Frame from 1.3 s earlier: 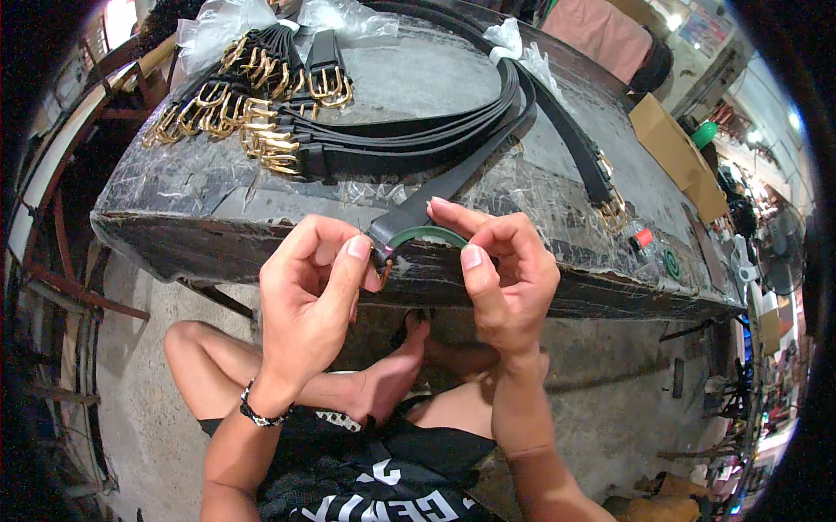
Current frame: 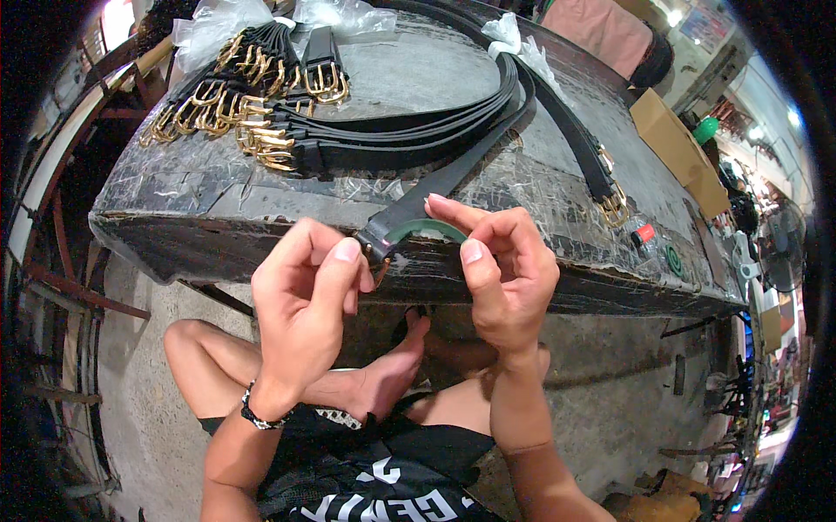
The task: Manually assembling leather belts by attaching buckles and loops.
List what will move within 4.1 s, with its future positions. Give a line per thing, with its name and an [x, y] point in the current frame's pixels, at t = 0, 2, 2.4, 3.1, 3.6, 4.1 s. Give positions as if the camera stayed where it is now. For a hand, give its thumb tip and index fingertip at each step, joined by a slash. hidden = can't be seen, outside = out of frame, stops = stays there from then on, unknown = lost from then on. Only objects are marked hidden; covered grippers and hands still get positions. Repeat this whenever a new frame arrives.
curved green mosquito coil piece: [428, 224] [446, 217] [453, 199] [502, 162] [502, 167] [634, 280]
black belt with gold buckle: [444, 179] [447, 173] [447, 169] [423, 170] [384, 167] hidden
left hand: [354, 243]/[352, 266] [379, 256]/[380, 251] [375, 257]/[374, 255] [347, 278]/[359, 252] [253, 181]/[252, 177] [543, 227]/[537, 215]
right hand: [468, 237]/[471, 235] [479, 229]/[482, 223] [494, 215]/[493, 213] [531, 202]/[528, 197] [526, 205]/[523, 201] [636, 306]/[630, 291]

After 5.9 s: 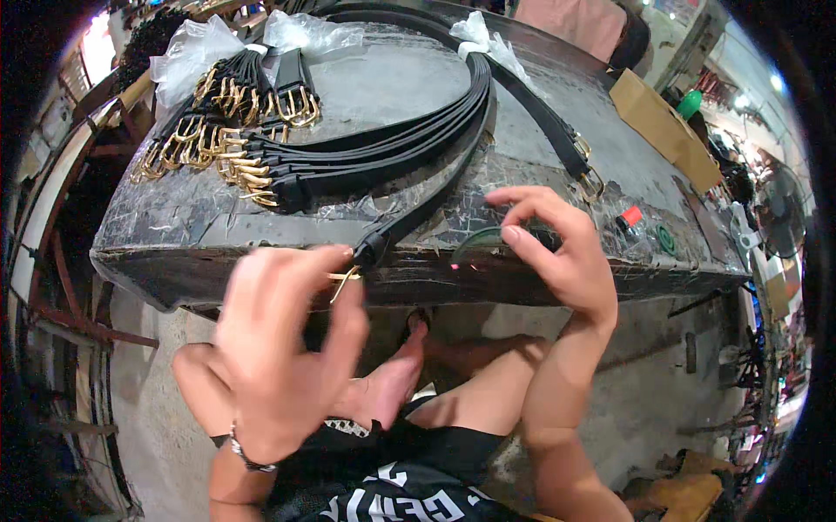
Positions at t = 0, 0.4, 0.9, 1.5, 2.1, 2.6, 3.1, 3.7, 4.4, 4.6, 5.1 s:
curved green mosquito coil piece: [486, 234] [461, 188] [423, 206] [415, 210] [442, 210] [433, 235] [436, 231] [399, 240] [424, 212] [420, 210] [414, 206]
black belt with gold buckle: [434, 202] [442, 173] [434, 182] [431, 189] [438, 189] [439, 189] [439, 187] [432, 184] stops
left hand: [328, 286]/[316, 244] [344, 239]/[347, 225] [341, 242]/[344, 232] [347, 242]/[345, 234] [372, 262]/[372, 244] [369, 251]/[365, 247] [359, 247]/[354, 248] [334, 251]/[334, 250] [351, 247]/[344, 237] [342, 239]/[341, 235] [351, 251]/[346, 236]
right hand: [525, 255]/[523, 249] [496, 221]/[492, 215] [453, 240]/[459, 231] [448, 242]/[457, 235] [474, 241]/[480, 237] [467, 261]/[475, 250] [469, 260]/[476, 251] [429, 271]/[437, 263] [447, 250]/[449, 241] [443, 248]/[447, 240] [441, 244]/[446, 236]

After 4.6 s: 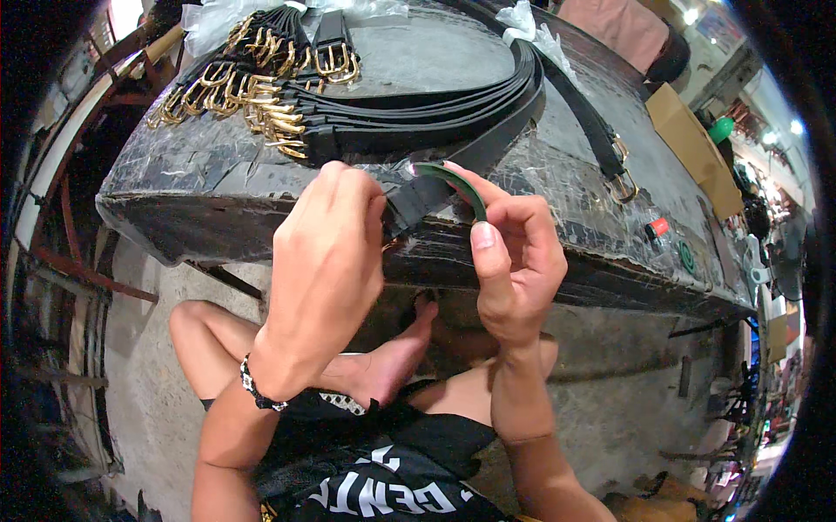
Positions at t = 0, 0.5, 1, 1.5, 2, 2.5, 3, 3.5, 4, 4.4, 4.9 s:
curved green mosquito coil piece: [457, 181] [451, 177] [438, 203] [425, 214] [428, 211] [505, 243] [520, 227] [470, 232] [464, 240] [456, 243] [451, 246]
black belt with gold buckle: [481, 154] [477, 152] [477, 155] [475, 156] [476, 155] [476, 168] [486, 174] [479, 180] stops
left hand: [370, 201]/[370, 197] [378, 215]/[375, 198] [360, 211]/[359, 209] [359, 208]/[358, 206] [361, 210]/[358, 206] [411, 247]/[395, 225] [406, 261]/[397, 232] [392, 248]/[390, 237] [396, 259]/[396, 244] [387, 252]/[397, 238] [387, 254]/[396, 240]
right hand: [478, 224]/[482, 217] [476, 220]/[481, 213] [465, 241]/[471, 234] [455, 249]/[465, 242] [460, 244]/[468, 242] [550, 256]/[549, 245] [553, 246]/[558, 238] [499, 260]/[504, 250] [490, 266]/[501, 256] [485, 269]/[496, 260] [481, 271]/[491, 262]

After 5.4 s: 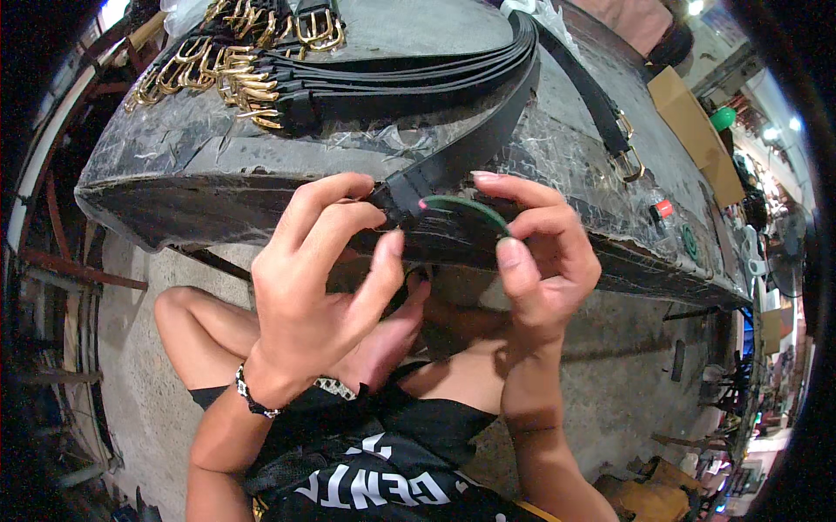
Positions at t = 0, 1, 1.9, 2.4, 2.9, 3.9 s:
curved green mosquito coil piece: [469, 205] [515, 212] [434, 145] [415, 156] [412, 161] [444, 136]
black belt with gold buckle: [472, 150] [446, 123] [469, 104] [465, 112] [460, 112] [466, 107]
left hand: [383, 238]/[375, 212] [331, 236]/[364, 189] [386, 200]/[368, 181] [348, 172]/[353, 182] [347, 173]/[353, 183] [394, 194]/[365, 193]
right hand: [496, 241]/[504, 232] [561, 234]/[566, 219] [485, 164]/[488, 152] [452, 182]/[462, 174] [440, 191]/[452, 178] [479, 163]/[484, 156]

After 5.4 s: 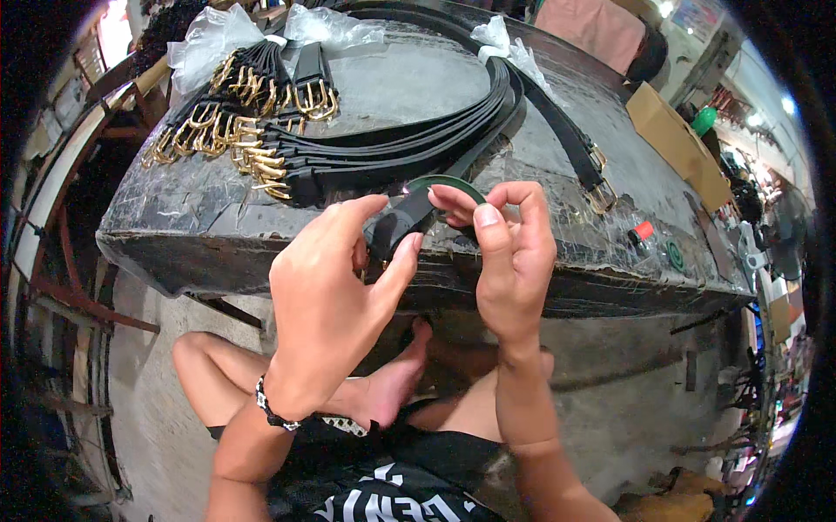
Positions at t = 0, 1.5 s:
curved green mosquito coil piece: [448, 181] [457, 211]
left hand: [401, 237]/[384, 211] [379, 247]/[375, 236]
right hand: [485, 203]/[483, 203] [491, 238]/[492, 229]

